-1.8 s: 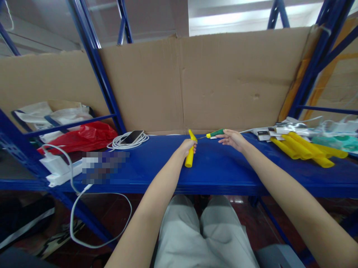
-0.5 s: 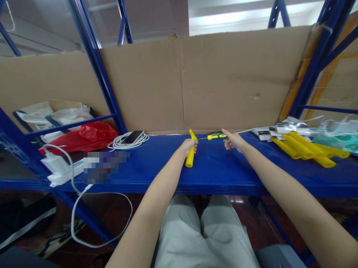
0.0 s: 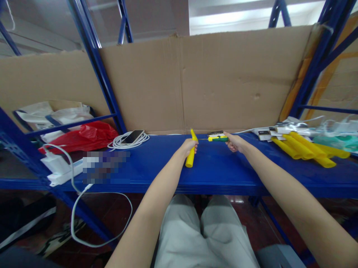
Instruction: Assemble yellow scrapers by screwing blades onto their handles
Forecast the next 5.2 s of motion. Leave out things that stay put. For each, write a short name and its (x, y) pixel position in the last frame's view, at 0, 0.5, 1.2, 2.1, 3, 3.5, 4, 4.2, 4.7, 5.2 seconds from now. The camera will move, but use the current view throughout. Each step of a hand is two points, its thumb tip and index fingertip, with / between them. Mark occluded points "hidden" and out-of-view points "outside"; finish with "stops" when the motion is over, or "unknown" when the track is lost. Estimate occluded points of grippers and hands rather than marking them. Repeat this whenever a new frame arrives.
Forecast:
green and yellow screwdriver: (214, 138) (214, 141) (214, 140) (216, 135) (215, 135) (224, 131) (223, 140) (224, 141) (227, 144) (229, 145)
left hand: (200, 142)/(199, 141) (199, 144)/(198, 142) (198, 144)/(198, 142) (199, 141)/(198, 139) (201, 141)/(201, 139) (195, 141)/(195, 138) (195, 142)/(195, 139) (198, 144)/(193, 134) (199, 149)/(204, 140) (200, 149)/(206, 142)
right hand: (224, 131)/(225, 141) (224, 133)/(226, 144) (222, 132)/(226, 144) (224, 130)/(223, 139) (225, 128)/(227, 134) (232, 126)/(232, 133) (230, 135)/(230, 141) (231, 137)/(231, 142) (229, 147)/(233, 145) (237, 143)/(237, 141)

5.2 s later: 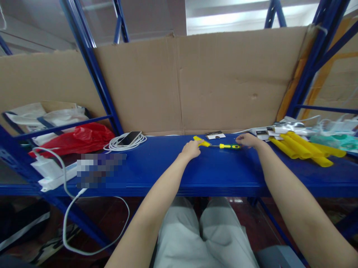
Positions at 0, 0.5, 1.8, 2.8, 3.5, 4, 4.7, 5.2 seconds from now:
thin metal scraper blade: hidden hidden hidden (207, 139) (206, 138) (207, 136) (212, 135) (216, 134)

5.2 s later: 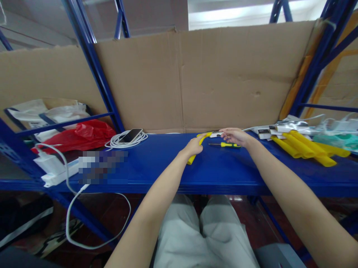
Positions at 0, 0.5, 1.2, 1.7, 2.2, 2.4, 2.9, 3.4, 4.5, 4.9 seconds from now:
thin metal scraper blade: (218, 132) hidden hidden hidden (213, 131) (211, 130) (212, 131) (211, 125) stops
left hand: (200, 147)/(205, 134) (200, 143)/(196, 131) (201, 143)/(196, 131) (201, 142)/(197, 131) (208, 142)/(208, 131) (209, 144)/(211, 133) (210, 144)/(211, 133) (211, 141)/(211, 129) stops
right hand: (222, 133)/(220, 131) (242, 141)/(240, 135) (246, 142)/(246, 139) (239, 138)/(237, 138) (214, 132)/(217, 131) (210, 132)/(214, 132) (208, 131)/(214, 132) (210, 126)/(216, 129) stops

